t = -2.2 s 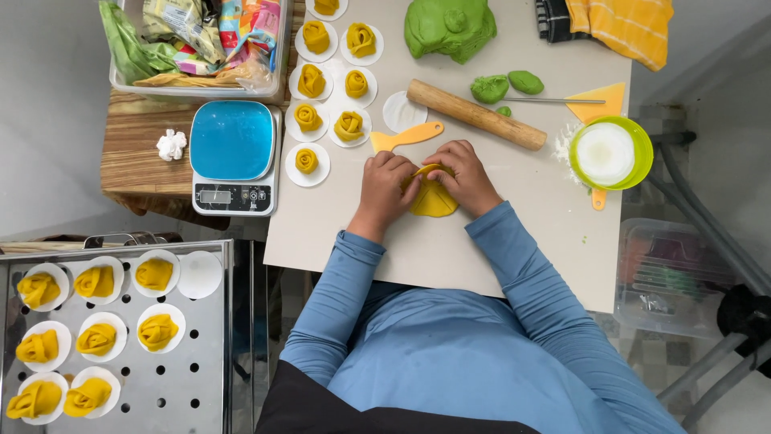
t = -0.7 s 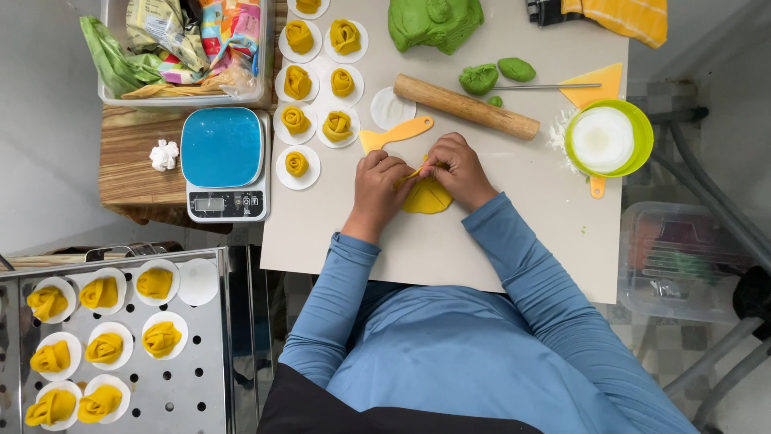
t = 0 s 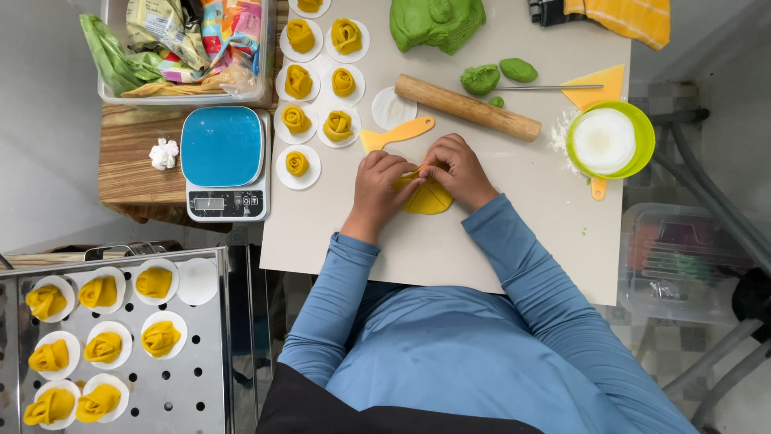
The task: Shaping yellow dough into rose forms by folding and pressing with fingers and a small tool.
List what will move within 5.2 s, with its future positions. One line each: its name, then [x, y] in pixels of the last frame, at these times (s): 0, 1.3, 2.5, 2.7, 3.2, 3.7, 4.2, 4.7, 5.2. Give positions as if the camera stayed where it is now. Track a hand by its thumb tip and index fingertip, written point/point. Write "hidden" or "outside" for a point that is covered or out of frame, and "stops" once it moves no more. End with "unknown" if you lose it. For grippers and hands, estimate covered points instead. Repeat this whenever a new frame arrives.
left hand: [422, 176]/[416, 168] [412, 174]/[404, 170] [416, 195]/[412, 173] stops
right hand: [416, 169]/[425, 168] [416, 165]/[427, 170] [415, 173]/[417, 169] [415, 173]/[417, 171] [415, 175]/[419, 173] [413, 175]/[419, 173] [425, 172]/[427, 171] [430, 176]/[436, 178] [431, 184]/[436, 178]

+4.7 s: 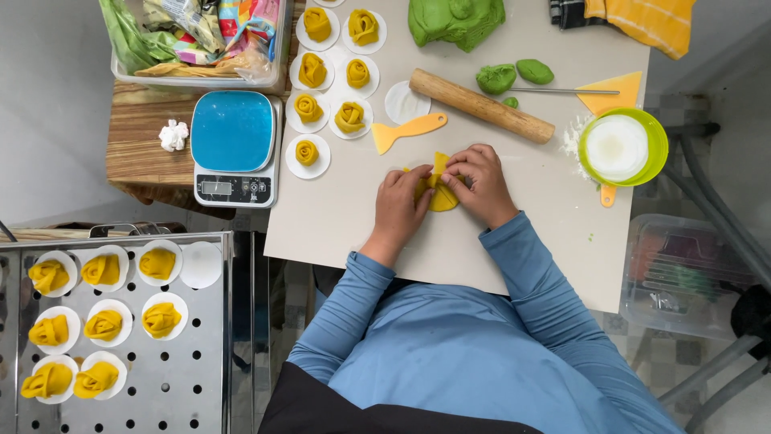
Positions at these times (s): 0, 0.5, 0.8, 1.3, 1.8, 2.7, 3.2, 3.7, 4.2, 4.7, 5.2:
right hand: [441, 174]/[447, 177] [441, 182]/[447, 176] [442, 179]/[448, 175] [444, 186]/[445, 183] [447, 186]/[447, 185] [449, 178]/[452, 183] [439, 191]/[450, 185] [436, 189]/[450, 185] [439, 187]/[453, 186] [463, 180]/[463, 179] [470, 173]/[472, 173]

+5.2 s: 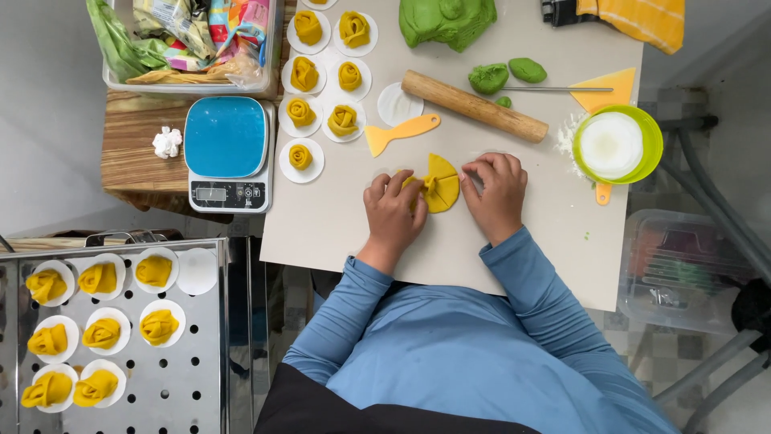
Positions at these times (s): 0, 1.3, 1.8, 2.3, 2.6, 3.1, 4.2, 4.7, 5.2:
left hand: [418, 195]/[421, 186] [416, 194]/[418, 180] [444, 189]/[449, 180] [445, 179]/[445, 177] [443, 179]/[444, 172] [443, 177]/[442, 176] [444, 177]/[443, 177] [443, 175]/[444, 176] [444, 172]/[447, 166]
right hand: [464, 175]/[467, 174] [447, 187]/[453, 179] [454, 185]/[463, 172] [443, 194]/[459, 199] [443, 195]/[460, 205] [444, 195]/[463, 205] [443, 190]/[459, 203] [441, 189]/[457, 196] [447, 179]/[458, 198]

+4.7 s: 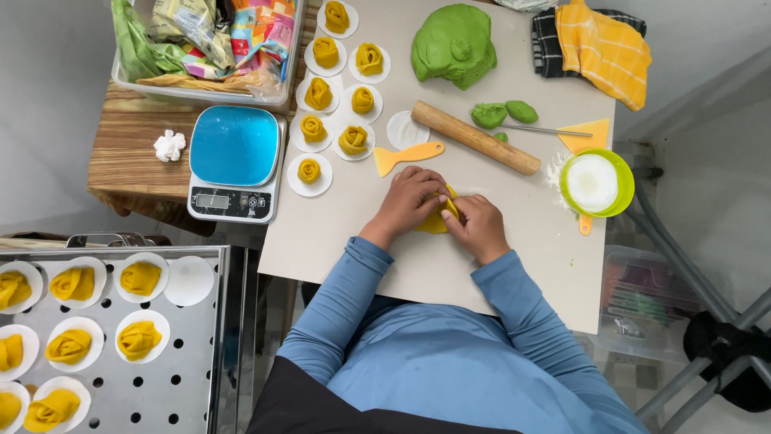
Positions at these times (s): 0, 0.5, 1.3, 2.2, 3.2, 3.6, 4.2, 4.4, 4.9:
left hand: [447, 197]/[447, 198] [449, 194]/[450, 190] [439, 186]/[440, 180] [422, 178]/[422, 177] [409, 197]/[402, 195] [420, 187]/[416, 190] [417, 226]/[406, 212] [426, 242]/[414, 223] [425, 237]/[413, 219]

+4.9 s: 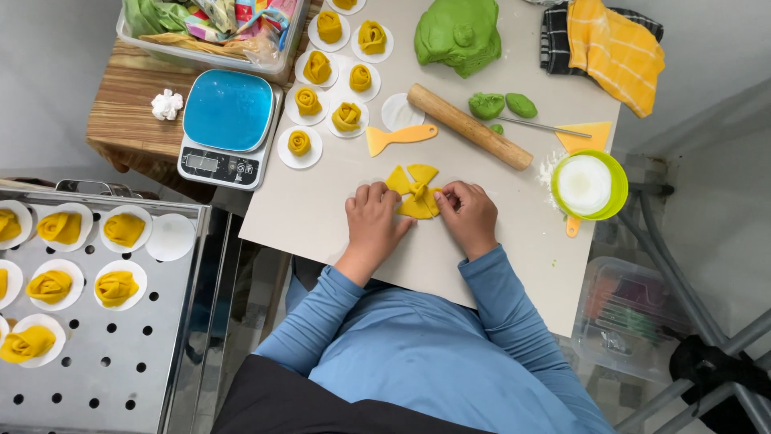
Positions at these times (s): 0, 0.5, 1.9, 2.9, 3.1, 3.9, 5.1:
thin metal stick: [545, 127] [545, 127] [545, 127] [545, 127] [539, 126] hidden [475, 199]
left hand: [406, 221]/[396, 202] [409, 213]/[413, 211] [404, 216]/[407, 215] [430, 243]/[434, 226] [427, 240]/[432, 227] [425, 229]/[429, 223] [424, 226]/[429, 209]
right hand: [437, 193]/[445, 197] [436, 194]/[444, 198] [439, 189]/[445, 192] [499, 148]/[502, 147] [537, 130]/[538, 126] [570, 100]/[565, 96] [479, 207]/[529, 192]

